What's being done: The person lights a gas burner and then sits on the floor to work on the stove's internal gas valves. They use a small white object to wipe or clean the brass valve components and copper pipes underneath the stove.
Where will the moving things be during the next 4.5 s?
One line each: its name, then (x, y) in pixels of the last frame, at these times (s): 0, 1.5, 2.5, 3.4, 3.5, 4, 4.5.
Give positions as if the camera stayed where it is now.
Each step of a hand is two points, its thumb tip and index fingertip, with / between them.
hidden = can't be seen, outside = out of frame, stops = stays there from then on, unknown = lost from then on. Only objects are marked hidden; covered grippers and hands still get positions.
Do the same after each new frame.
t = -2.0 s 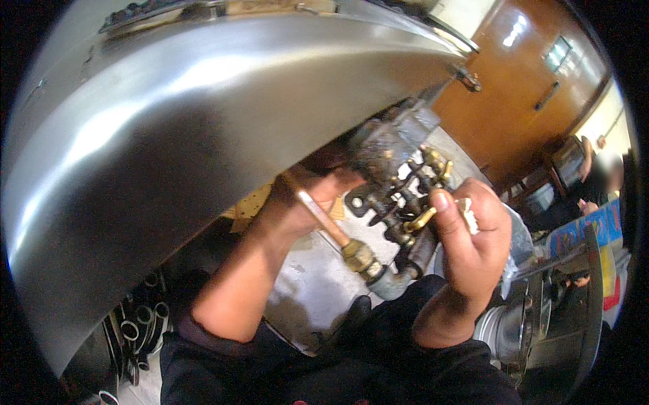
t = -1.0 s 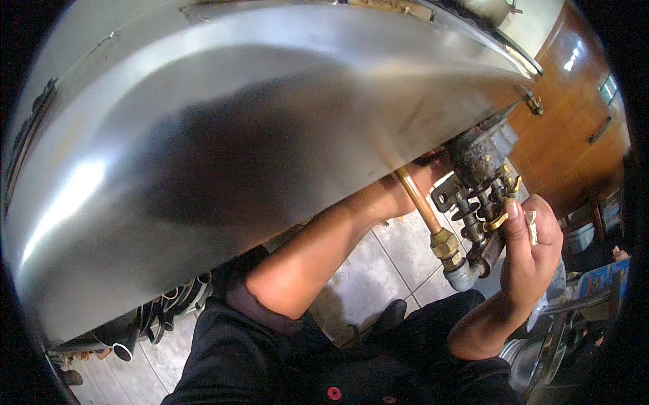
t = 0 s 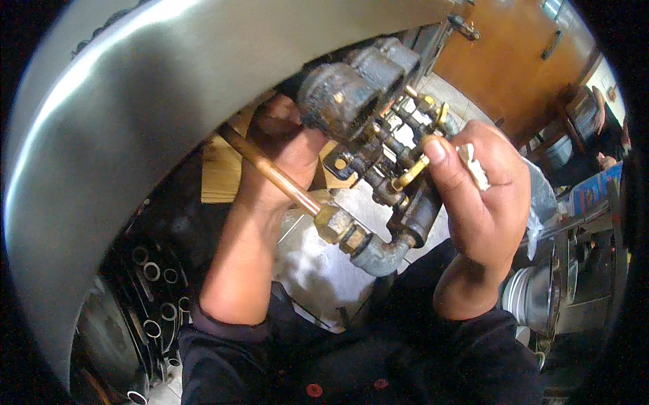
crumpled white tissue: (473, 166) (433, 180) (425, 194) (476, 192) (476, 194) (481, 196) (482, 192)
left hand: (348, 113)/(352, 94) (397, 173)/(396, 166) (400, 184)/(397, 182) (303, 123)/(303, 110) (317, 129)/(315, 114) (361, 122)/(360, 96) (293, 119)/(291, 103)
right hand: (434, 147)/(456, 173) (429, 195)/(421, 171) (427, 198)/(416, 197) (457, 195)/(468, 161) (452, 194)/(462, 163) (461, 198)/(465, 161) (465, 199)/(464, 159)

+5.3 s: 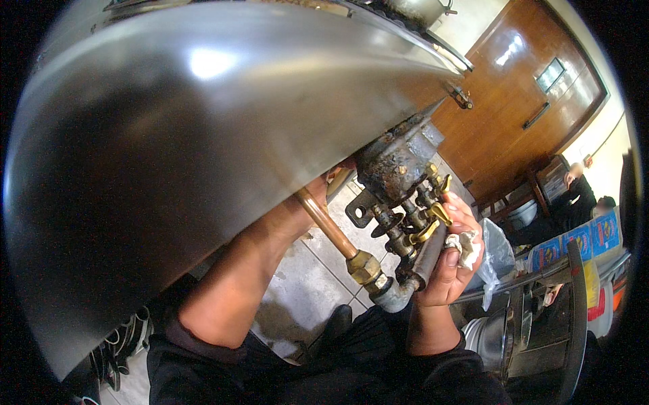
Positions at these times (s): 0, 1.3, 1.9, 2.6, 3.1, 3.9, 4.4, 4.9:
left hand: (317, 170)/(320, 139) (348, 178)/(350, 148) (354, 179)/(349, 152) (360, 181)/(358, 160) (371, 181)/(366, 161) (332, 169)/(329, 163) (295, 164)/(293, 147) (331, 185)/(339, 139)

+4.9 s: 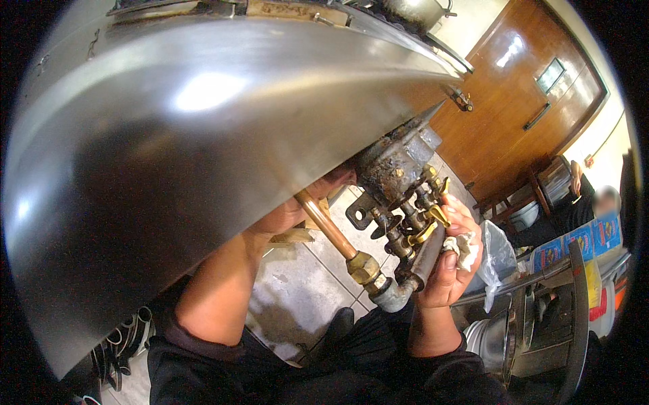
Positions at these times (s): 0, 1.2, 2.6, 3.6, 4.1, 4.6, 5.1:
crumpled white tissue: (461, 250) (394, 225) (429, 226) (463, 236) stops
left hand: (331, 188)/(340, 143) (355, 211)/(362, 200) (342, 185)/(341, 174) (368, 184)/(372, 161) (366, 181)/(371, 160) (334, 170)/(338, 141) (321, 144)/(344, 136)
right hand: (449, 256)/(448, 226) (392, 227)/(384, 212) (429, 225)/(423, 221) (465, 240)/(455, 222) stops

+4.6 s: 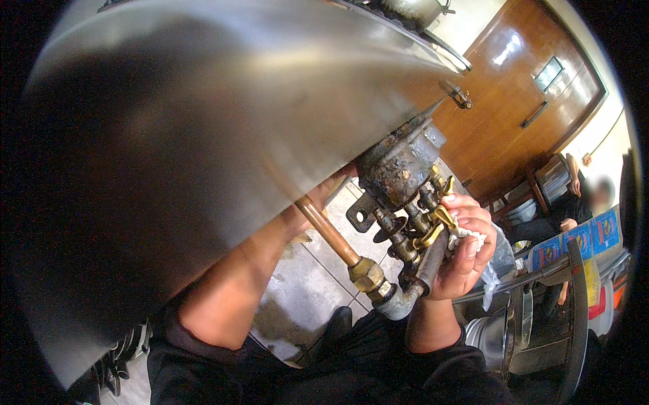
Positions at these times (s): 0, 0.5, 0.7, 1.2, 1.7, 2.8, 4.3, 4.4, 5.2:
crumpled white tissue: (469, 237) (468, 238) (466, 238) (467, 238) (443, 234) (457, 239) stops
left hand: (333, 170)/(337, 140) (319, 144)/(343, 135) (320, 141)/(344, 133) (345, 160)/(349, 146) (265, 182)/(275, 154) (287, 178)/(290, 138) (249, 145)/(289, 124) (241, 139)/(285, 123) (289, 151)/(311, 138)
right hand: (473, 242)/(459, 223) (471, 242)/(458, 223) (470, 243)/(458, 224) (470, 244)/(458, 224) (433, 241)/(439, 223) (450, 245)/(451, 227) stops

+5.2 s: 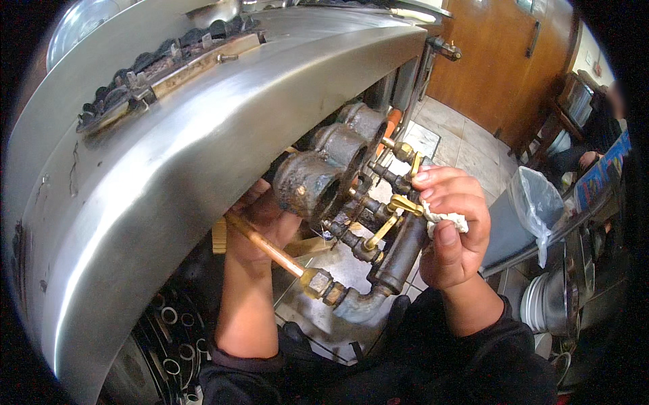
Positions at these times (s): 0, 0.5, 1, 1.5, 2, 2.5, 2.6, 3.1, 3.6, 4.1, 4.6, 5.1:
crumpled white tissue: (446, 221) (493, 189) (398, 214) (400, 218) (412, 221) (465, 182) (466, 180) (446, 204) stops
left hand: (264, 178)/(280, 160) (269, 178)/(277, 158) (375, 211)/(374, 200) (379, 221)/(383, 215) (376, 216)/(378, 212) (289, 187)/(297, 173) (274, 180)/(284, 167) (310, 182)/(320, 162) (341, 184)/(338, 155) (287, 162)/(282, 144) (321, 186)/(320, 160) (281, 163)/(275, 144)
right hand: (435, 226)/(432, 207) (485, 195)/(476, 170) (394, 228)/(386, 200) (394, 226)/(384, 212) (401, 221)/(402, 219) (452, 190)/(453, 166) (454, 197)/(457, 164) (433, 227)/(438, 196) (439, 224)/(446, 189) (438, 224)/(444, 191) (436, 225)/(442, 192) (435, 224)/(438, 193)

